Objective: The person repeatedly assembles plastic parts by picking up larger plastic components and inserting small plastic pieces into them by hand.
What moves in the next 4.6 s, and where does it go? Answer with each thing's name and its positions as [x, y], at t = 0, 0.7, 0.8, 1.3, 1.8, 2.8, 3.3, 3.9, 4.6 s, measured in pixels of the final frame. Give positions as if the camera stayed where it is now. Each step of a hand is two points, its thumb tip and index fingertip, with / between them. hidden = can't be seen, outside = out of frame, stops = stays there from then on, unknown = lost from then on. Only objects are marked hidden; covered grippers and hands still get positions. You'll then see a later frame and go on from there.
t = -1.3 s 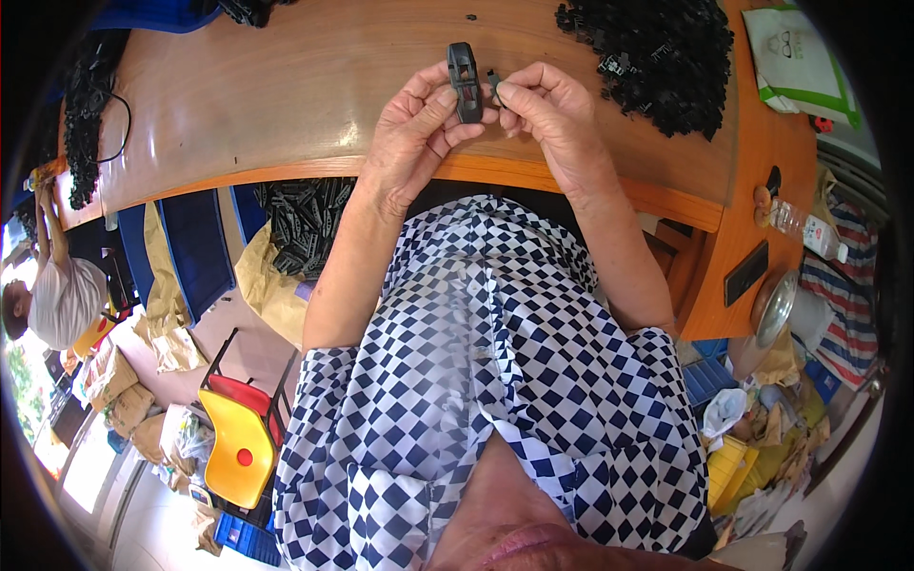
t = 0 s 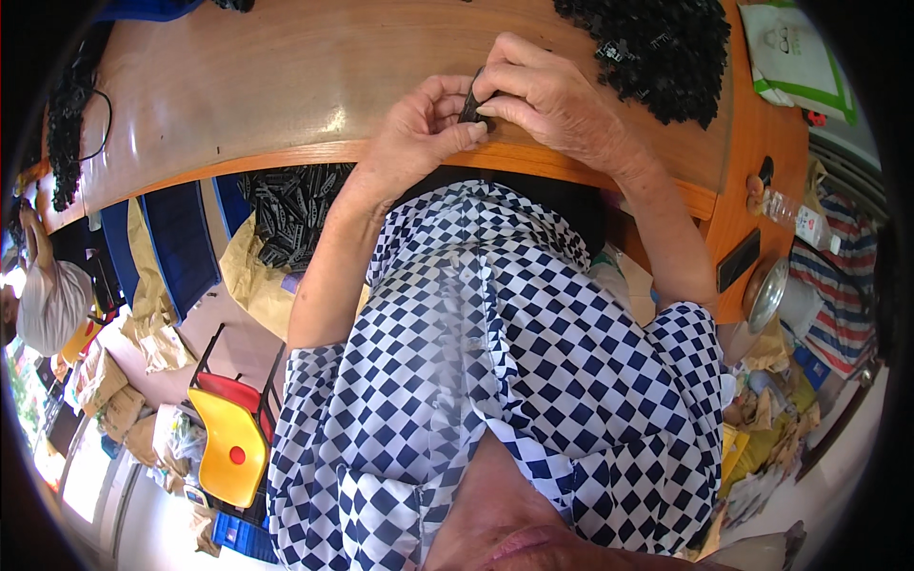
long black plastic housing: [474, 103] [504, 83] [518, 84] outside outside [474, 101] [479, 123] [472, 138] [472, 150]
long black plastic housing: hidden hidden hidden hidden outside [514, 75] [519, 80] [520, 106] [522, 132]
small black plastic insert: hidden hidden hidden hidden [581, 70] [533, 73] [545, 70] [528, 100] [525, 124]
left hand: [479, 119]/[486, 91] [516, 118]/[504, 54] [525, 119]/[522, 59] outside outside [514, 77]/[507, 59] [497, 76]/[518, 62] [502, 89]/[529, 79] [521, 133]/[531, 101]
right hand: [488, 106]/[484, 97] [501, 94]/[492, 63] [512, 99]/[508, 64] [600, 100]/[618, 92] [589, 81]/[596, 70] [533, 91]/[547, 85] [549, 87]/[564, 86] [553, 89]/[541, 83] [533, 118]/[527, 104]

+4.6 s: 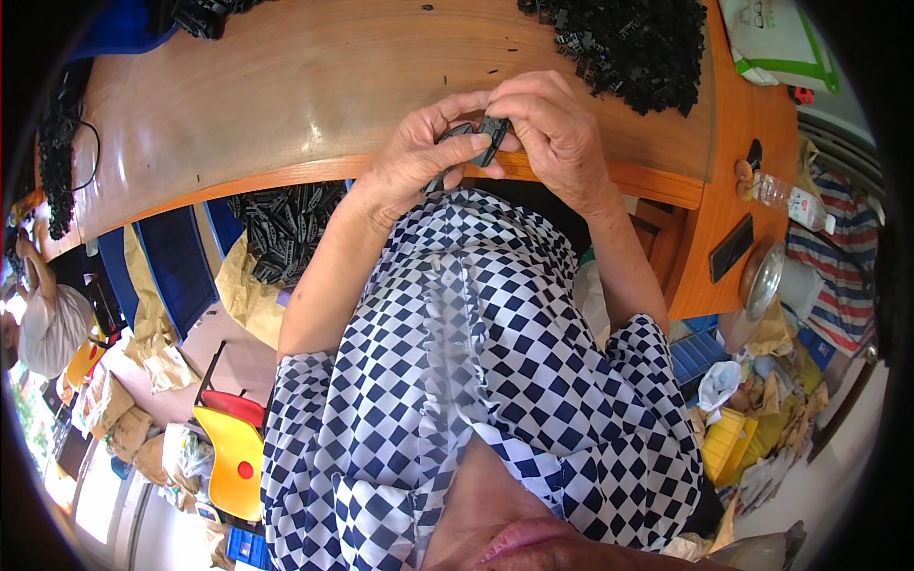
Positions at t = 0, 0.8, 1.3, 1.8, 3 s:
long black plastic housing: [444, 157] [377, 191] hidden hidden hidden
long black plastic housing: [491, 136] [400, 165] hidden hidden hidden
left hand: [490, 137]/[500, 104] [404, 192]/[393, 141] [279, 261]/[276, 235] outside [398, 51]/[421, 28]
right hand: [502, 121]/[493, 107] [482, 121]/[485, 93] [566, 32]/[582, 30] [565, 26]/[572, 23] [455, 57]/[455, 56]

